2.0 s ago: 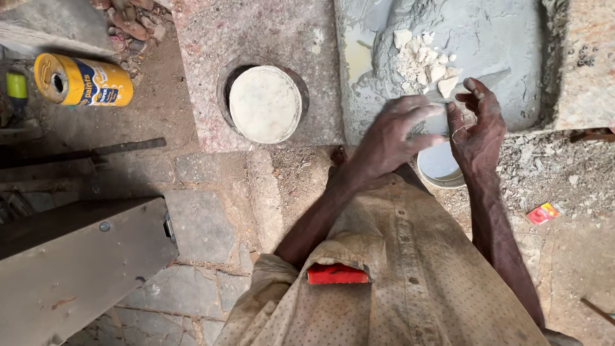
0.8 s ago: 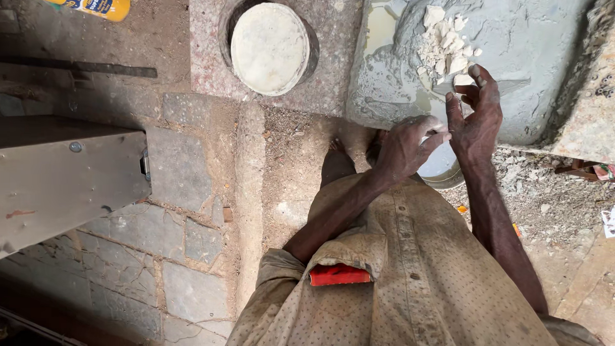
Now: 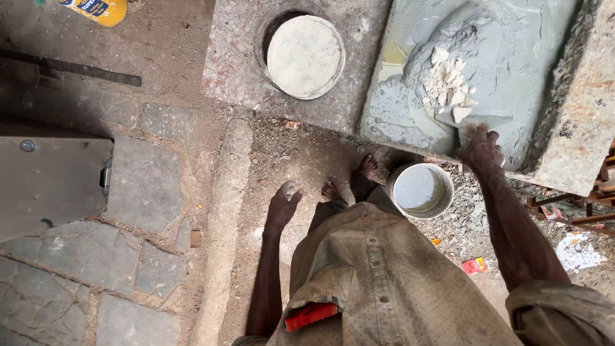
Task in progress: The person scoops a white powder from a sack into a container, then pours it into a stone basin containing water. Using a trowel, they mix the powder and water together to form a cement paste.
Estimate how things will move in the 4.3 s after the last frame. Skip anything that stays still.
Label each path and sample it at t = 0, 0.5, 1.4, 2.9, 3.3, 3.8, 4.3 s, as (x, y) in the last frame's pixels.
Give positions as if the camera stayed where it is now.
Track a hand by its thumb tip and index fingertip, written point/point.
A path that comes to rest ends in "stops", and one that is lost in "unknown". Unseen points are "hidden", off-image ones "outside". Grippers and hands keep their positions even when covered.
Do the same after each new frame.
wide T-shaped metal scraper: (471, 131) (500, 115) (435, 86) (443, 73) (448, 76) (466, 42) (479, 21)
small rectangular metal scraper: hidden hidden outside (459, 93) (464, 97) (488, 47) (491, 30)
left hand: (301, 192)/(289, 181) (304, 180)/(297, 171) (441, 96)/(429, 97) (430, 103)/(418, 90) (434, 108)/(425, 96) (452, 75)/(449, 55) (469, 54)/(465, 41)
right hand: (453, 150)/(478, 129) (516, 117)/(505, 118) (525, 59)/(512, 63) (451, 123)/(453, 104) (454, 125)/(462, 99) (476, 75)/(476, 60) (485, 57)/(483, 50)

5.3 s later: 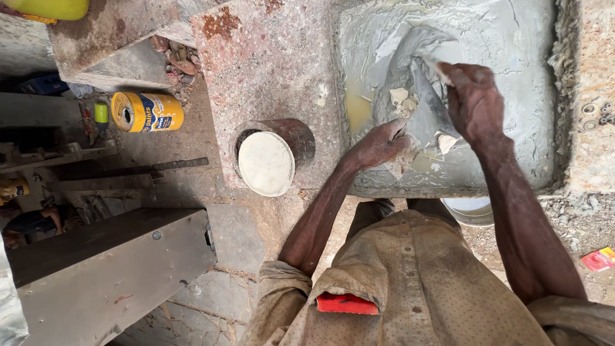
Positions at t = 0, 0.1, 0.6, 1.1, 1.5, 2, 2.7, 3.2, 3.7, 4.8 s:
wide T-shaped metal scraper: (423, 113) (415, 114) (409, 100) (409, 67) (447, 101) (401, 109) (413, 98) (425, 93) (424, 67) (417, 74)
small rectangular metal scraper: (439, 71) (463, 63) (473, 87) (485, 122) (458, 129) (453, 132) (443, 116) (444, 108) (439, 74) (425, 101)
left hand: (412, 139)/(407, 119) (403, 139)/(400, 124) (395, 134)/(388, 118) (400, 102)/(386, 89) (430, 137)/(427, 104) (397, 134)/(389, 125) (416, 127)/(398, 130) (428, 130)/(419, 124) (425, 103)/(417, 94) (418, 124)/(407, 113)
right hand: (453, 79)/(445, 71) (471, 78)/(467, 79) (482, 90)/(474, 94) (489, 129)/(484, 129) (444, 130)/(441, 138) (457, 141)/(453, 150) (448, 139)/(450, 110) (442, 132)/(451, 102) (439, 97)/(446, 66) (441, 117)/(425, 88)

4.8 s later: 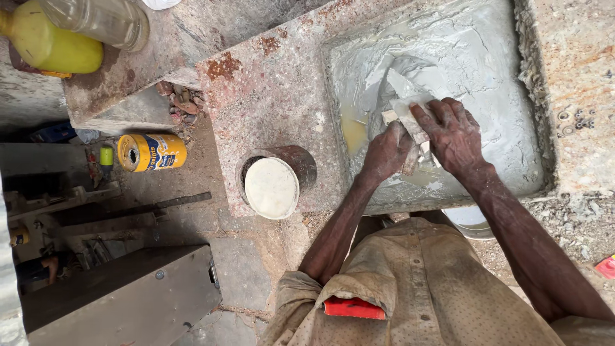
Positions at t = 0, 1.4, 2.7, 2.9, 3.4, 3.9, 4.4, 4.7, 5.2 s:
wide T-shaped metal scraper: (404, 96) (408, 108) (399, 146) (392, 139) (375, 159) (392, 129) (401, 126) (415, 130) (502, 192)
small rectangular metal scraper: (413, 117) (444, 115) (435, 160) (451, 179) (454, 177) (410, 148) (454, 155) (426, 173) (468, 227)
left hand: (410, 140)/(399, 131) (400, 139)/(388, 128) (385, 171)/(386, 157) (383, 168)/(370, 146) (367, 187)/(365, 181) (380, 165)/(378, 159) (392, 147)/(384, 132) (404, 156)/(404, 147) (463, 209)/(461, 203)
right hand: (430, 131)/(412, 107) (442, 121)/(444, 124) (438, 166)/(431, 168) (451, 195)/(447, 205) (447, 190)/(444, 185) (413, 157)/(418, 161) (455, 166)/(455, 167) (437, 191)/(432, 168) (471, 248)/(485, 222)

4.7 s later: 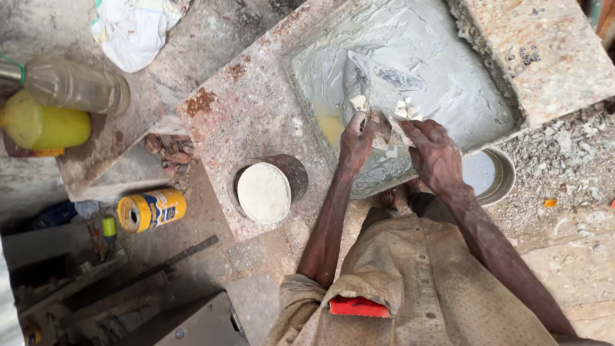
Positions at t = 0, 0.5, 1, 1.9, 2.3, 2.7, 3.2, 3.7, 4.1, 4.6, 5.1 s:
wide T-shaped metal scraper: (379, 94) (470, 122) (612, 190) outside outside outside outside outside outside outside outside
small rectangular metal scraper: (401, 131) (452, 165) (560, 223) outside outside outside outside outside outside outside outside
left hand: (376, 120)/(374, 114) (441, 150)/(439, 146) (553, 215)/(557, 204) outside outside outside outside outside (608, 255)/(595, 244) outside outside
right hand: (416, 145)/(404, 124) (462, 187)/(464, 154) (566, 243)/(584, 215) outside outside outside outside outside outside outside outside

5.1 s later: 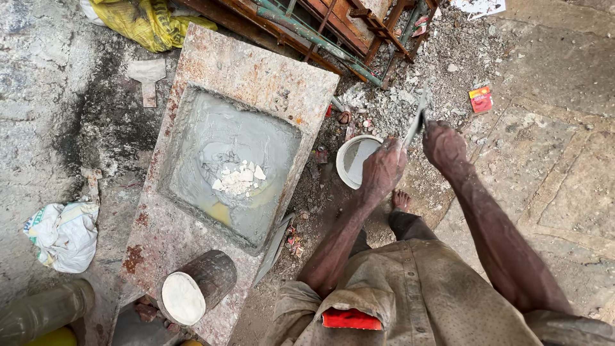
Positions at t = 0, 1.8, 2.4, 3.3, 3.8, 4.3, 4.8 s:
wide T-shaped metal scraper: (414, 125) (188, 298) outside outside outside outside (215, 315)
small rectangular metal scraper: (425, 119) (367, 177) outside outside outside outside (220, 316)
left hand: (398, 151)/(394, 146) (199, 341)/(207, 320) outside outside outside outside (223, 320)/(236, 320)
right hand: (432, 132)/(436, 132) (368, 169)/(368, 162) outside outside outside outside (194, 272)/(200, 263)

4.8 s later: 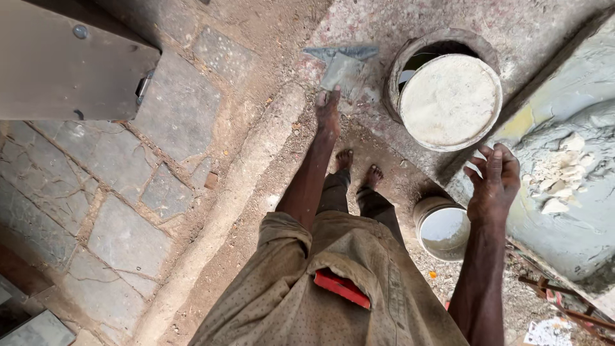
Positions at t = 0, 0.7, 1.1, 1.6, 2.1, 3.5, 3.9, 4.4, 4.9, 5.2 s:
round white plastic lid: (451, 102) (449, 99) (506, 123) (374, 132) (315, 134) (134, 22) outside outside outside outside
small rectangular metal scraper: (341, 74) (358, 73) (358, 76) (358, 76) (358, 76) hidden hidden hidden hidden hidden
left hand: (339, 88)/(326, 89) (349, 88)/(332, 98) (431, 209)/(435, 180) unknown
right hand: (494, 154)/(494, 152) (472, 133)/(469, 137) (523, 156)/(521, 159) (411, 151)/(409, 148) (343, 149)/(343, 146) (152, 35)/(152, 37) outside outside outside outside

